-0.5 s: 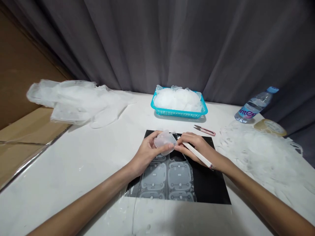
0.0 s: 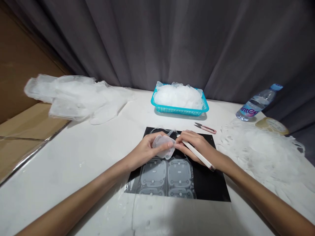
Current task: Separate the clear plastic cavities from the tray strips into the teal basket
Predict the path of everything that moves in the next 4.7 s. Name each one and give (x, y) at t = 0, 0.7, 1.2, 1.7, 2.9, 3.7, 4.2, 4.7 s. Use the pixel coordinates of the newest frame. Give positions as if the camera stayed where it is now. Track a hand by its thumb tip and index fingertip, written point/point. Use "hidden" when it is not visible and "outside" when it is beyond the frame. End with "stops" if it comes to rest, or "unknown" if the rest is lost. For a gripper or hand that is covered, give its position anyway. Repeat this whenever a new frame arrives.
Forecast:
clear plastic cavity piece: (164, 146) (168, 157) (160, 144) (172, 149) (174, 157) (176, 160) (175, 157) (152, 89)
white pen-style craft knife: (197, 154) (199, 160) (203, 159) (208, 156) (214, 146) (209, 147) (195, 147) (188, 149)
left hand: (174, 144)/(170, 147) (175, 145)/(172, 149) (163, 130)/(160, 134) (169, 144)/(169, 144) (175, 151)/(171, 148) (175, 157)/(172, 152) (173, 156)/(168, 152) (152, 83)/(147, 87)
right hand: (176, 146)/(179, 149) (179, 146)/(180, 151) (184, 145)/(185, 151) (181, 146)/(180, 147) (182, 144)/(190, 155) (182, 145)/(185, 149) (182, 138)/(180, 140) (178, 139)/(176, 139)

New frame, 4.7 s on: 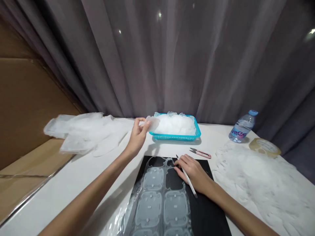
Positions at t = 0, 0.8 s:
left hand: (151, 120)/(148, 121) (165, 187)/(162, 167)

